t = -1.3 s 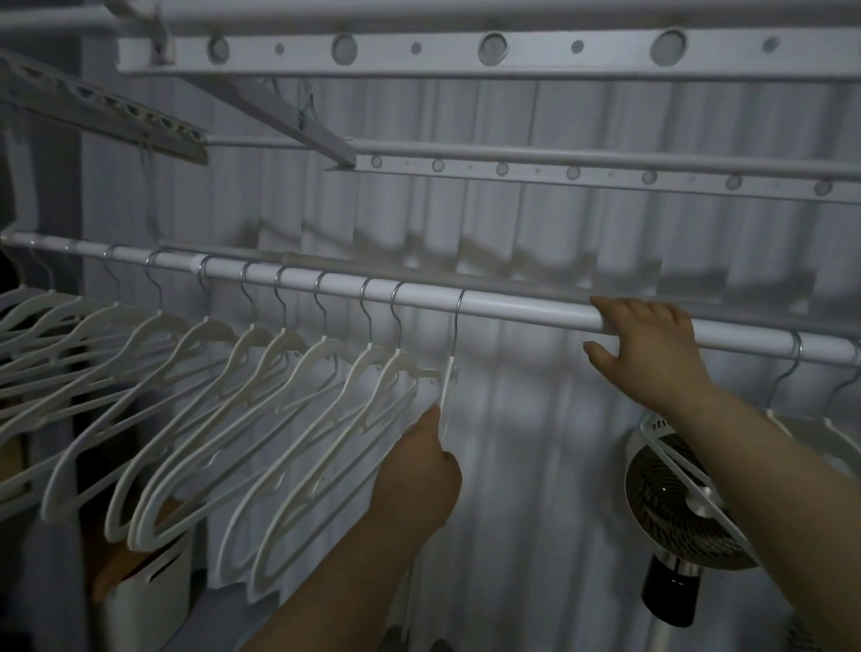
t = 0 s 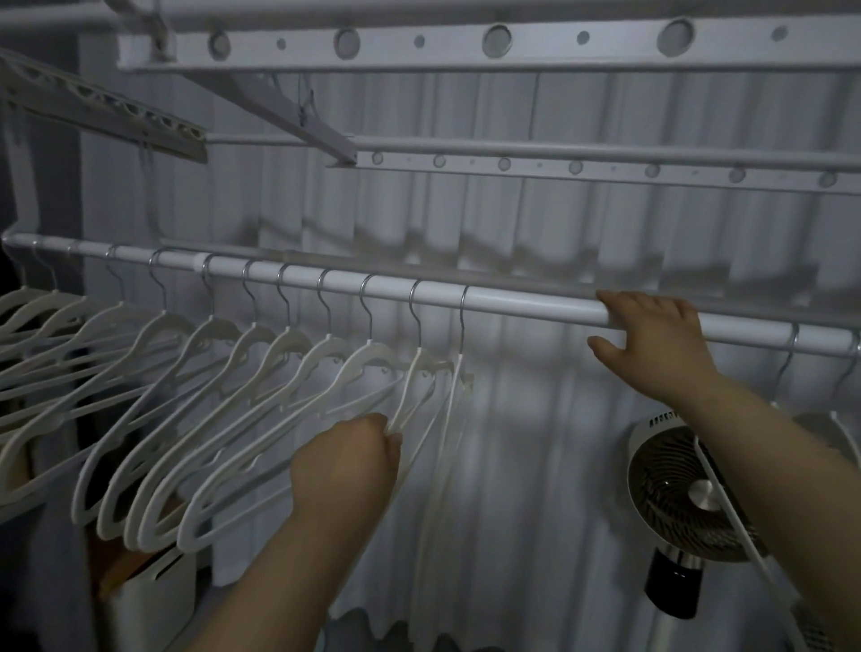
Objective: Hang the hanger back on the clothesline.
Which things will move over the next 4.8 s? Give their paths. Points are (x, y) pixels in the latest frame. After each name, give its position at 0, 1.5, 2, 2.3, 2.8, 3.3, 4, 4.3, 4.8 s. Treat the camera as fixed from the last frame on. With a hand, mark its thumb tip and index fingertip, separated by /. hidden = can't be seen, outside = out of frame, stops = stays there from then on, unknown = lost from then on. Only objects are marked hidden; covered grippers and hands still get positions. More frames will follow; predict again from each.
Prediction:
white plastic hanger: hidden (543, 445) (474, 434) (469, 434) (473, 436) (459, 436) stops
white plastic hanger: hidden (781, 515) (781, 515) (781, 515) (781, 515) (781, 515) (839, 511) (789, 514) (592, 472)
left hand: (394, 411)/(385, 412) (601, 494)/(597, 521) (504, 471)/(513, 492) (487, 466)/(493, 484) (567, 450)/(502, 409) outside outside/(825, 428) (854, 487)/(783, 420) (622, 448)/(593, 393)
right hand: (587, 335)/(595, 286) (757, 379)/(731, 339) (676, 354)/(673, 298) (666, 362)/(667, 309) (683, 355)/(686, 300) outside outside outside (738, 351)/(711, 315)

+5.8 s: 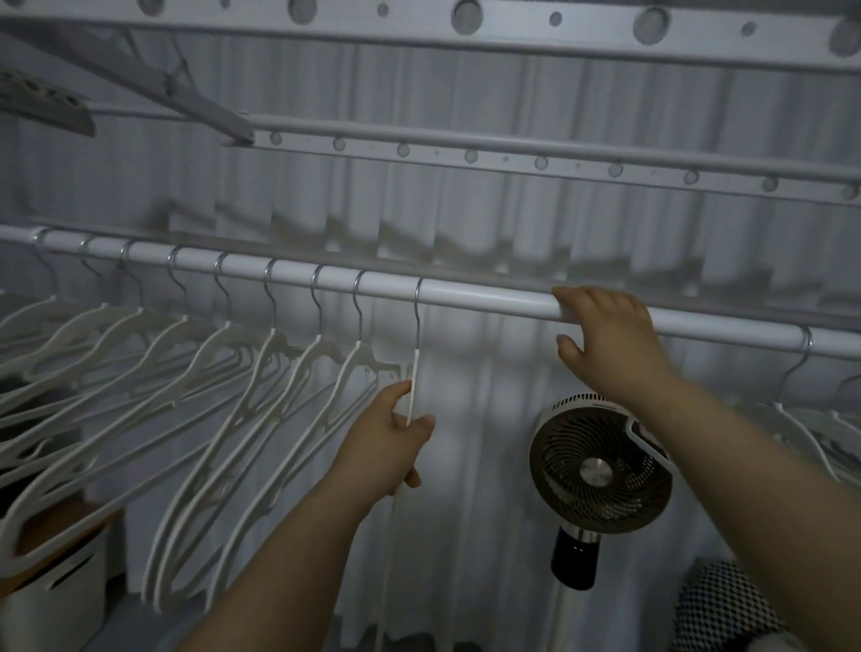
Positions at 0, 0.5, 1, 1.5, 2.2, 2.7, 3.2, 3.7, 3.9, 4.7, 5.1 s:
white plastic hanger: (316, 423) (316, 423) (330, 410) (350, 420) (346, 410) (322, 418) stops
white plastic hanger: hidden hidden hidden hidden hidden (796, 528) (796, 528) (784, 509) (769, 505) (536, 455) (450, 444)
left hand: (429, 406)/(412, 371) (434, 411)/(405, 373) (325, 396)/(304, 348) (313, 424)/(327, 413) (353, 380)/(345, 351) (705, 503)/(755, 522) outside outside/(853, 524) outside/(857, 538) (575, 489)/(567, 439) (473, 473)/(469, 428)
right hand: (559, 341)/(557, 298) (553, 335)/(555, 293) (553, 340)/(557, 296) (557, 345)/(562, 300) (566, 345)/(567, 299) (776, 364)/(763, 315) (854, 388)/(816, 325) outside/(822, 331) (857, 384)/(822, 323) (672, 349)/(659, 295) (637, 354)/(624, 315)

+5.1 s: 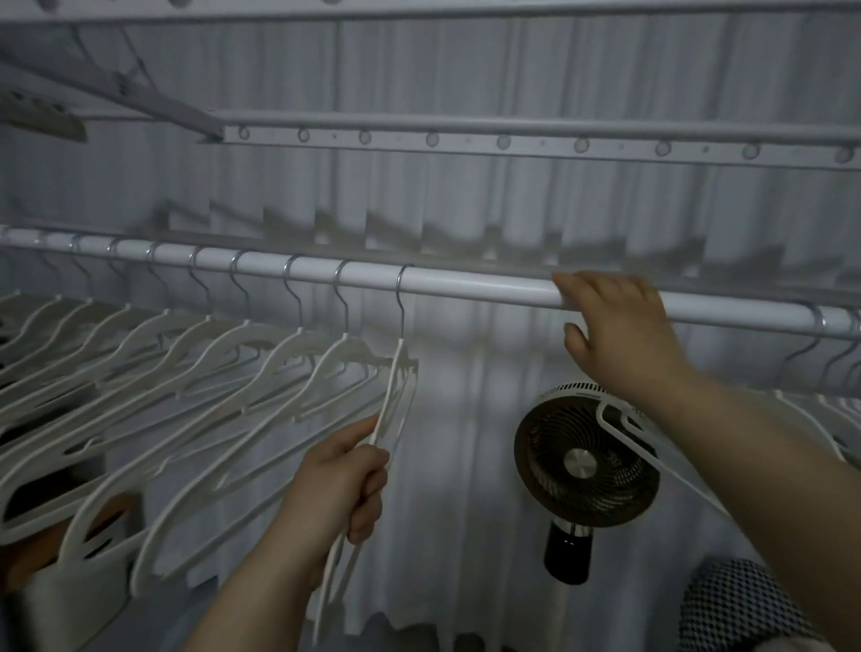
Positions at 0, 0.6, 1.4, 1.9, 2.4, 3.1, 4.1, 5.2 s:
white plastic hanger: hidden hidden hidden (735, 489) (582, 477) (443, 446) (410, 429) (335, 417)
left hand: (381, 457)/(391, 413) (380, 465)/(387, 414) (640, 440)/(662, 449) outside (743, 486)/(683, 419) (500, 458)/(482, 407) (433, 445)/(434, 409) (700, 449)/(743, 431)
right hand: (568, 335)/(562, 294) (568, 340)/(567, 298) (769, 346)/(772, 272) (860, 371)/(842, 297) (808, 338)/(801, 279) (604, 319)/(598, 277) (599, 326)/(596, 273) (779, 306)/(786, 226)

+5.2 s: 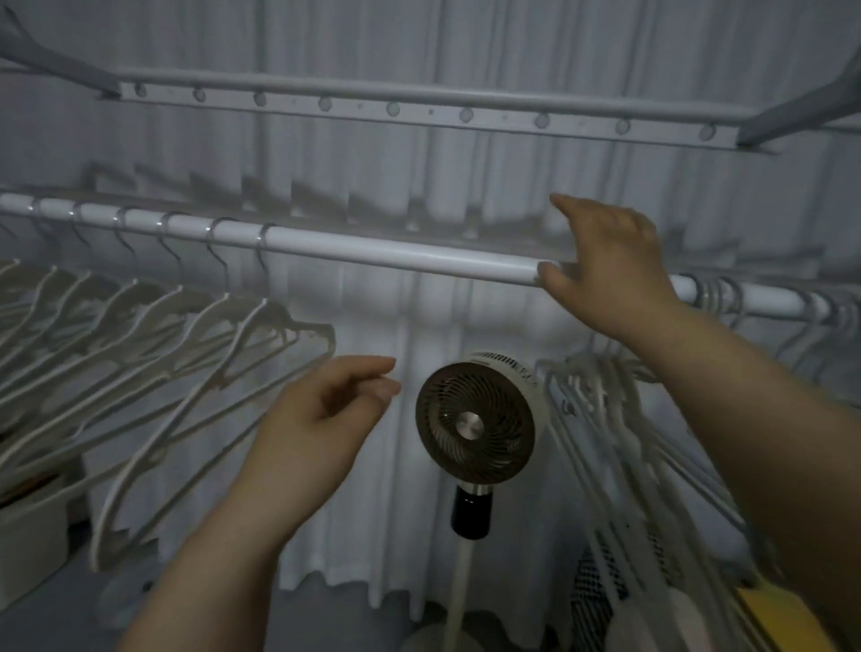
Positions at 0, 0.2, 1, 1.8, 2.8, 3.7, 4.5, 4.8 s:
white plastic hanger: hidden (615, 470) (557, 445) (339, 398) (298, 399) (281, 387) stops
white plastic hanger: hidden hidden hidden hidden hidden (610, 458) (530, 421) (425, 406)
left hand: (394, 379)/(410, 359) (557, 444)/(556, 400) (562, 452)/(560, 427) (315, 402)/(331, 377) (252, 382)/(265, 364) (655, 459)/(605, 423) (534, 445)/(571, 420) (420, 426)/(434, 389)
right hand: (532, 261)/(547, 188) (585, 284)/(599, 225) (598, 301)/(585, 251) (443, 297)/(437, 232) (438, 297)/(435, 230) (615, 298)/(613, 255) (576, 296)/(573, 264) (508, 290)/(499, 236)

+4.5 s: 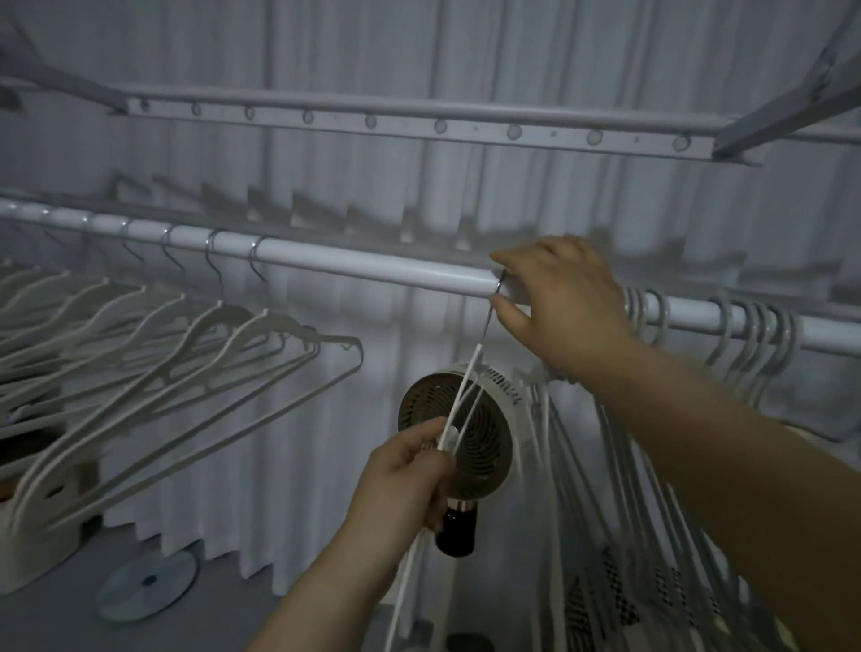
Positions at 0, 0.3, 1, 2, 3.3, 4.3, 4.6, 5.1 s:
white plastic hanger: (451, 430) (369, 414) (314, 402) (286, 390) (264, 401) stops
white plastic hanger: hidden hidden (504, 441) hidden (405, 424) (323, 399) (328, 407) (328, 428)
left hand: (442, 454)/(473, 429) (334, 429)/(357, 393) (252, 418)/(281, 384) (257, 398)/(275, 366) (356, 449)/(375, 445) (264, 420)/(279, 397) (286, 421)/(287, 392) (530, 459)/(531, 432)
right hand: (498, 303)/(502, 271) (434, 296)/(429, 243) (434, 308)/(430, 265) (481, 286)/(484, 234) (542, 313)/(531, 285) (451, 290)/(429, 242) (454, 292)/(442, 231) (613, 309)/(639, 244)

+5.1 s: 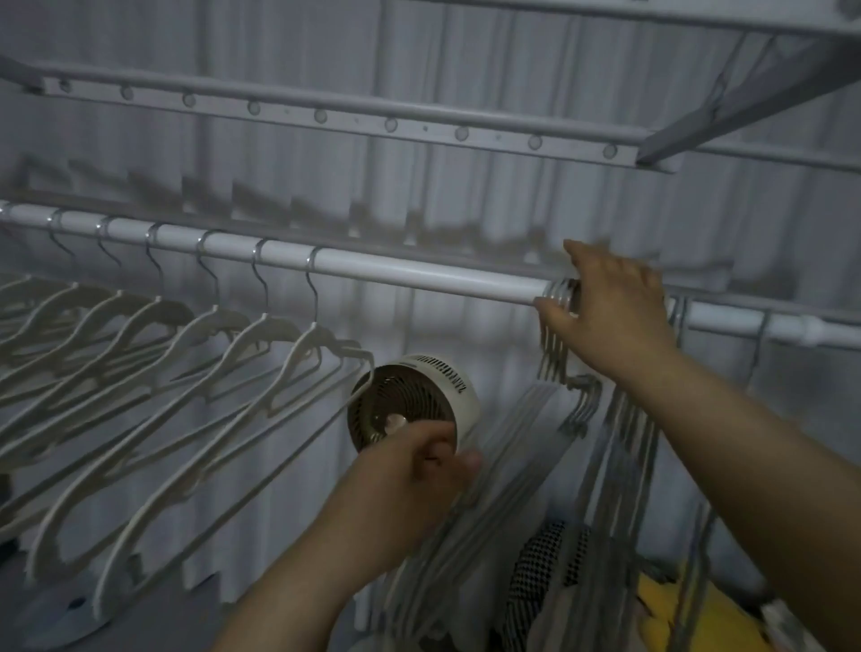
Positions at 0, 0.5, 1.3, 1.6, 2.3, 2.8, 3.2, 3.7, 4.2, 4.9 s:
grey wire hanger: (491, 457) (493, 459) (361, 431) (347, 430) (335, 419) (312, 436) stops
grey wire hanger: hidden (493, 462) (493, 462) (493, 462) (493, 462) (488, 455) (444, 434) (412, 436) (411, 441) (426, 456)
left hand: (462, 433)/(464, 410) (451, 458)/(463, 491) (331, 446)/(354, 458) (319, 442)/(338, 458) (377, 404)/(379, 378) (448, 464)/(451, 500) (396, 448)/(417, 475) (362, 452)/(382, 479) (389, 436)/(371, 412) (521, 481)/(527, 527)
right hand: (536, 298)/(558, 240) (547, 317)/(553, 267) (543, 317)/(550, 266) (540, 320)/(548, 269) (524, 316)/(537, 264) (538, 316)/(549, 264) (547, 321)/(557, 270) (528, 317)/(539, 265) (530, 320)/(539, 262) (561, 323)/(566, 263)

